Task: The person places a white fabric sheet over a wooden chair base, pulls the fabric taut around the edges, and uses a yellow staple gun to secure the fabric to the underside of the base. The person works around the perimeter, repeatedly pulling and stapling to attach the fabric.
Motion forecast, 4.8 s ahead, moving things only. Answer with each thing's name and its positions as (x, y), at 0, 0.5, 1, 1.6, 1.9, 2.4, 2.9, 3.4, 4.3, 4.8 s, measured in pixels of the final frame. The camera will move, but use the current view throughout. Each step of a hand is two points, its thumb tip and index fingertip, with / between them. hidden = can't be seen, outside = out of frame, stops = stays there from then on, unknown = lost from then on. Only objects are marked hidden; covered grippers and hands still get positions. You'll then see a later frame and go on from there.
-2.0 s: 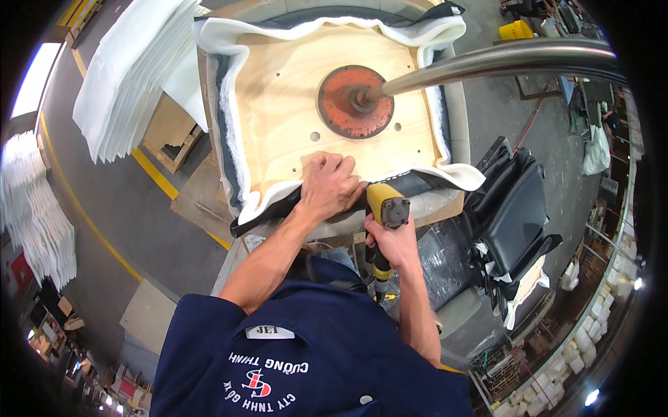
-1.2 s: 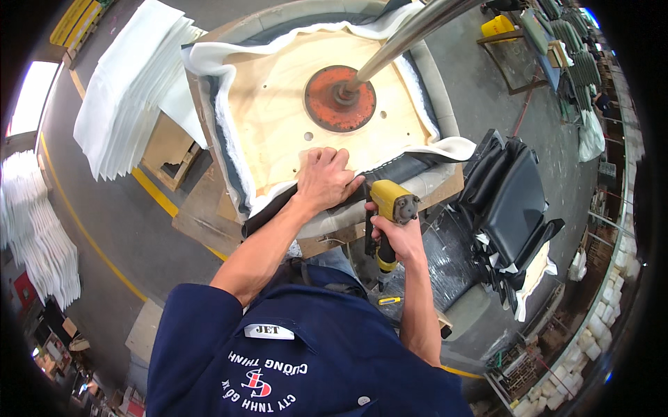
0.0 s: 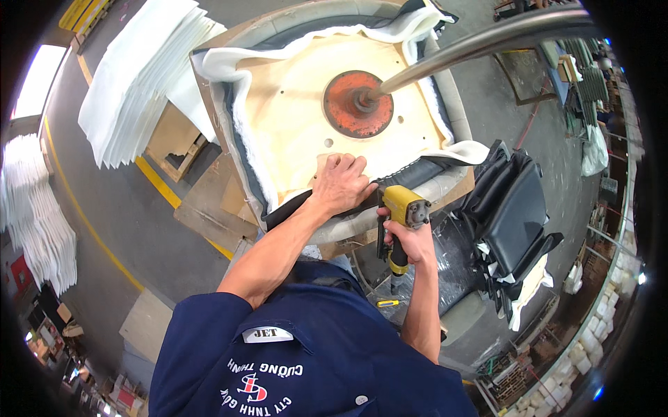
yellow pneumatic staple gun: (402, 216) (400, 211) (395, 211) (388, 216) (393, 215) (384, 215) (383, 221) (384, 220) (373, 222) (375, 247)
left hand: (370, 189)/(358, 184) (371, 186)/(360, 180) (370, 183)/(361, 180) (362, 189)/(360, 184) (363, 185)/(357, 178) (362, 187)/(358, 182) (356, 199)/(364, 158) (355, 198)/(364, 157) (347, 200)/(362, 160) (351, 188)/(359, 155)
right hand: (386, 224)/(388, 202) (384, 219)/(384, 206) (380, 216)/(379, 211) (372, 224)/(374, 209) (375, 223)/(376, 208) (369, 222)/(371, 217) (365, 229)/(366, 211) (365, 229)/(366, 209) (353, 230)/(355, 213) (359, 255)/(378, 223)

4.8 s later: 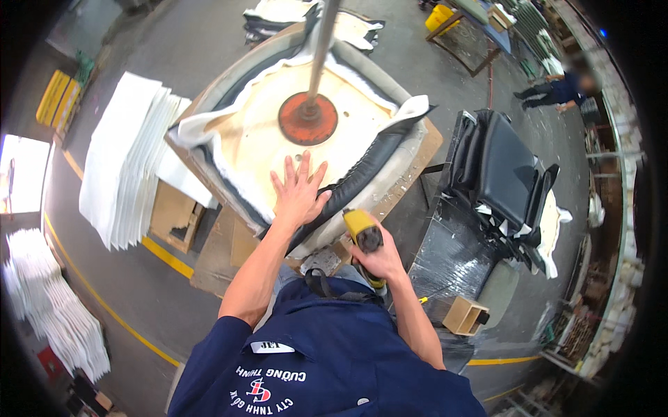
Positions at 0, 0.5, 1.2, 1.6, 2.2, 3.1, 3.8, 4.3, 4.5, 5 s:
yellow pneumatic staple gun: (363, 236) (393, 264) (376, 259) (386, 241) (381, 222) (370, 205) (368, 222) (385, 214) (368, 224) (344, 220)
left hand: (327, 195)/(323, 165) (343, 184)/(331, 156) (341, 214)/(338, 204) (354, 205)/(348, 194) (355, 200)/(344, 187) (345, 194)/(347, 182) (304, 219)/(298, 208) (318, 213)/(308, 204) (320, 211)/(313, 202) (320, 209)/(314, 202)
right hand: (351, 247)/(358, 214) (381, 274)/(392, 242) (363, 269)/(376, 236) (370, 250)/(384, 219) (368, 231)/(376, 205) (363, 212)/(363, 199) (358, 230)/(366, 204) (369, 218)/(369, 213) (351, 229)/(353, 219) (328, 229)/(331, 216)

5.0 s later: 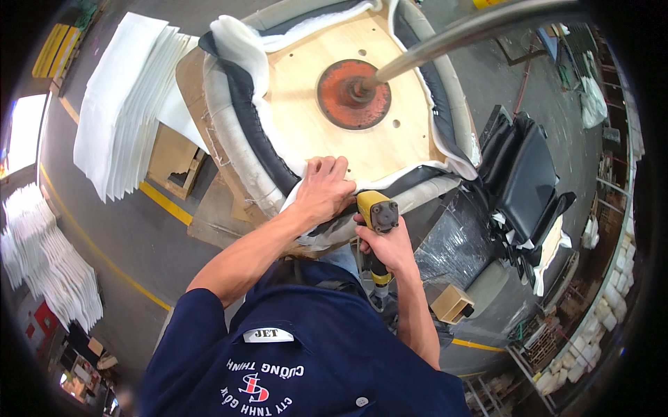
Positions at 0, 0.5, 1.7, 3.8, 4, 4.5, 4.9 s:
yellow pneumatic staple gun: (377, 220) (385, 215) (415, 209) (403, 203) (400, 197) (393, 200) (390, 200)
left hand: (351, 199)/(346, 190) (347, 193)/(336, 182) (368, 221)/(397, 206) (362, 217)/(382, 195) (363, 214)/(379, 193) (362, 217)/(372, 196) (361, 216)/(369, 196)
right hand: (358, 229)/(363, 211) (367, 222)/(369, 206) (397, 212)/(398, 208) (386, 207)/(386, 202) (383, 206)/(383, 200) (374, 209)/(375, 201) (371, 208)/(372, 201)

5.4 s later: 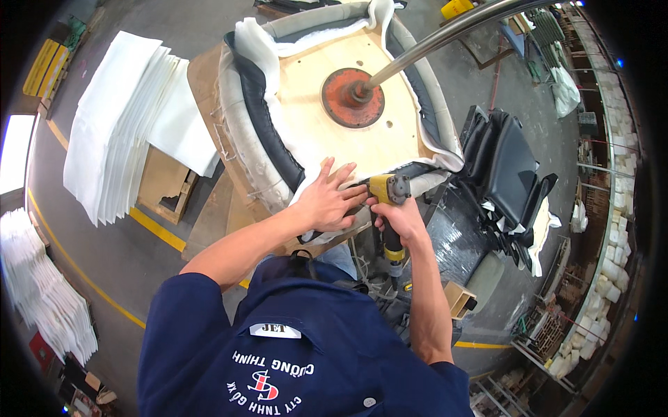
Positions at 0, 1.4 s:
yellow pneumatic staple gun: (389, 198) (390, 281)
left hand: (352, 219)/(364, 193) (300, 195)/(309, 191)
right hand: (373, 206)/(373, 200) (382, 284)/(397, 265)

